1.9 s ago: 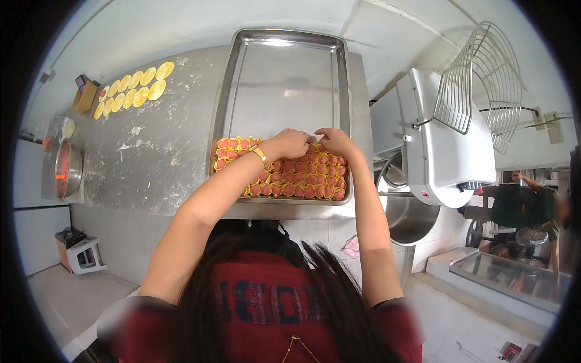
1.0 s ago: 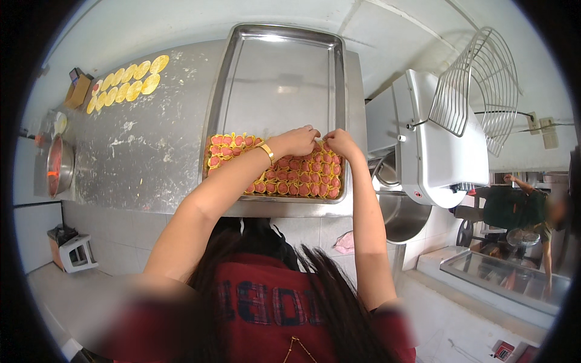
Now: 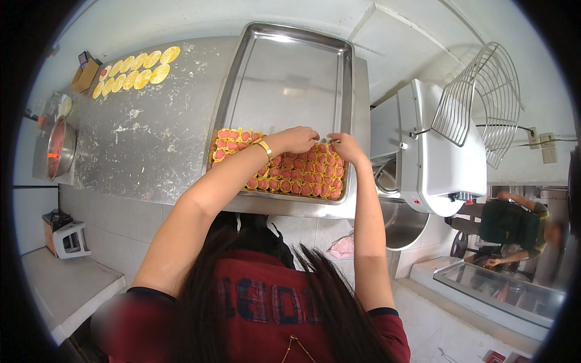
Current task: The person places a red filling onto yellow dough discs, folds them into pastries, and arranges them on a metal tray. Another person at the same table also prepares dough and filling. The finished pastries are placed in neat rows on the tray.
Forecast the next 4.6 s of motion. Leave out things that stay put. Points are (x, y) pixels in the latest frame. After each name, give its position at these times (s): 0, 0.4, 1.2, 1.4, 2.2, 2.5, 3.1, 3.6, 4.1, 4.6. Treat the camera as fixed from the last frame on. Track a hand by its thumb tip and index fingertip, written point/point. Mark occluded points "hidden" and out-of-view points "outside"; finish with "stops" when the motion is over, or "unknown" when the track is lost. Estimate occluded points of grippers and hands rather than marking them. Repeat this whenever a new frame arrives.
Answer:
yellow dough wrapper with red filling: (105, 73) (105, 73) (105, 73) (105, 73) (114, 74) (146, 123) (180, 155) (173, 151) (179, 167) (183, 171)
left hand: (310, 141)/(316, 138) (263, 120)/(272, 117) (108, 90)/(109, 91) (106, 83)/(105, 86) (106, 78)/(113, 72) (139, 121)/(149, 114) (174, 159)/(180, 150) (169, 158)/(169, 151) (179, 174)/(177, 164) (184, 176)/(184, 165)
right hand: (333, 144)/(326, 139) (335, 143)/(335, 145) (199, 141)/(195, 128) (188, 146)/(189, 128) (189, 147)/(190, 127) (168, 130)/(170, 127) (187, 161)/(188, 152) (180, 160)/(181, 152) (183, 174)/(184, 161) (192, 174)/(189, 163)

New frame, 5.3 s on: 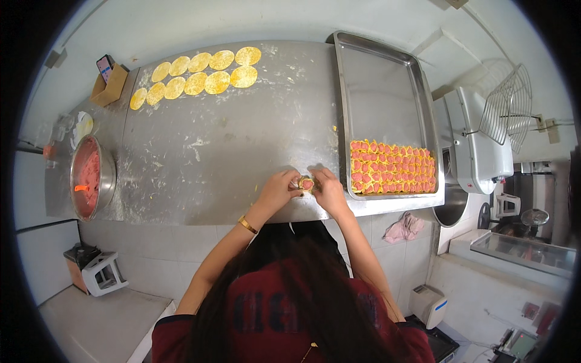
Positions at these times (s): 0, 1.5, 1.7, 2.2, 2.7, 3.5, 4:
yellow dough wrapper with red filling: (306, 184) (300, 183) (312, 182) (439, 141) (421, 145) (426, 150) (426, 151)
left hand: (303, 189)/(297, 181) (295, 177)/(302, 177) (306, 175)/(313, 176) (327, 175)/(329, 171) (292, 220)/(291, 213) (312, 212)/(308, 206) (311, 213)/(308, 206)
right hand: (316, 184)/(310, 175) (303, 188)/(300, 175) (318, 188)/(315, 175) (433, 144)/(431, 135) (421, 146)/(416, 142) (426, 152)/(419, 147) (428, 153)/(415, 146)

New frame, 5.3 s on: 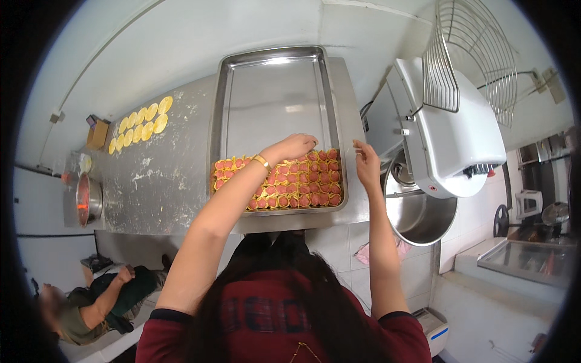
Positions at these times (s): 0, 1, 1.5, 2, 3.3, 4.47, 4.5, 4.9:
left hand: (312, 144)/(314, 145) (326, 145)/(323, 149) (327, 147)/(324, 151) (332, 148)/(329, 154) (170, 216)/(181, 209) (159, 237)/(167, 229) (158, 236)/(166, 228) (186, 196)/(191, 189)
right hand: (360, 156)/(353, 142) (343, 181)/(345, 170) (343, 180)/(344, 171) (345, 180)/(346, 170) (345, 141)/(329, 135) (371, 140)/(367, 127) (374, 143)/(370, 130) (381, 160)/(379, 154)

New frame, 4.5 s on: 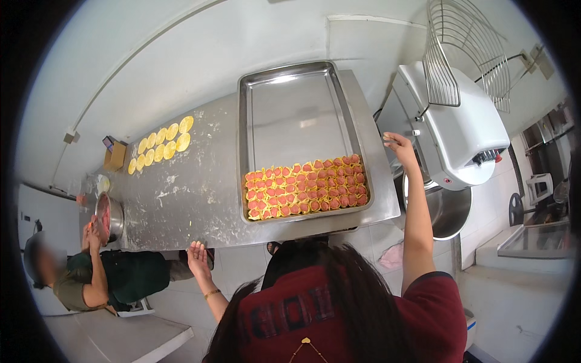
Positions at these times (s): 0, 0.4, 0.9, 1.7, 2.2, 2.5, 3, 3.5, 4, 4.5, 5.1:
left hand: (187, 248)/(194, 241) (216, 206)/(220, 199) (313, 154)/(316, 152) (320, 150)/(316, 156) (322, 149)/(314, 159) (324, 152)/(323, 158) (330, 151)/(331, 156) (331, 154)/(330, 157) (338, 153)/(336, 155) (348, 150)/(346, 156) (199, 178)/(206, 173)
right hand: (389, 143)/(384, 132) (397, 159)/(395, 153) (370, 169)/(369, 160) (369, 172)/(368, 163) (370, 171)/(369, 164) (369, 171)/(369, 164) (369, 171)/(368, 165) (368, 173)/(367, 165) (368, 173)/(367, 166) (368, 173)/(367, 166) (345, 147)/(351, 149)

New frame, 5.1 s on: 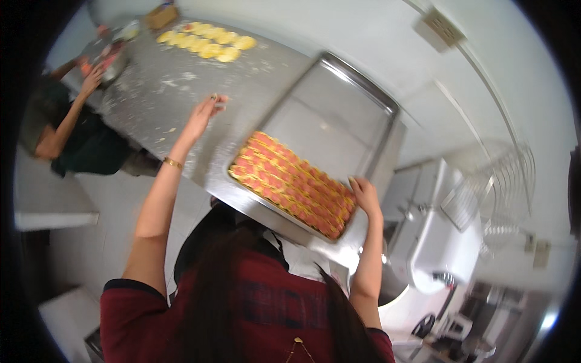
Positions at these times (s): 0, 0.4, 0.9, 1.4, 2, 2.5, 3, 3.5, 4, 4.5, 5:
yellow dough wrapper with red filling: (192, 27) (192, 27) (192, 27) (192, 27) (187, 36) (196, 119) (196, 131) (194, 125) (200, 139) stops
left hand: (215, 100)/(224, 101) (170, 129)/(175, 126) (177, 52)/(178, 53) (188, 37)/(185, 38) (180, 37)/(185, 35) (187, 115)/(195, 112) (189, 132)/(195, 124) (188, 132)/(187, 129) (196, 145)/(197, 137) (202, 147)/(201, 141) (202, 147)/(200, 140)
right hand: (352, 182)/(353, 187) (339, 161)/(339, 154) (266, 147)/(265, 139) (233, 167)/(233, 159) (223, 141)/(224, 135) (209, 121)/(209, 121) (202, 138)/(204, 131) (202, 135)/(205, 127) (206, 146)/(209, 134) (211, 146)/(209, 136) (214, 147)/(211, 136)

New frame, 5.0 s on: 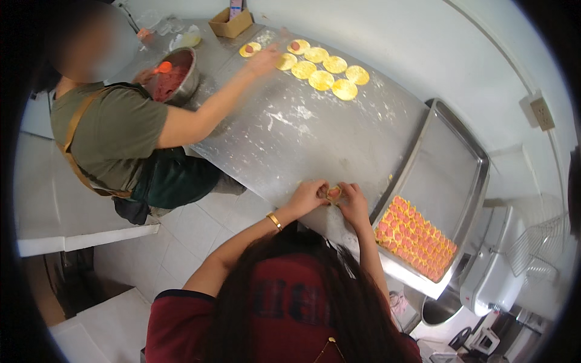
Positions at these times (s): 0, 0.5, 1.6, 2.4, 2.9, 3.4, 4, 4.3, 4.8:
yellow dough wrapper with red filling: (333, 193) (333, 193) (335, 191) (400, 190) stops
yellow dough wrapper with red filling: (250, 49) (250, 49) (250, 49) (250, 49) (250, 49) (250, 49) (248, 51) (250, 78) (322, 171)
left hand: (330, 199)/(326, 191) (331, 199)/(328, 191) (330, 195)/(332, 184) (313, 203)/(317, 193) (310, 197)/(312, 189) (247, 78)/(246, 80) (248, 56)/(246, 60) (248, 82)/(254, 79) (310, 168)/(317, 163)
right hand: (341, 198)/(339, 188) (340, 197)/(337, 186) (339, 193)/(338, 184) (403, 196)/(397, 184) (408, 194)/(403, 178) (371, 200)/(367, 185) (359, 208)/(355, 196) (352, 186)/(349, 176) (335, 176)/(332, 176)

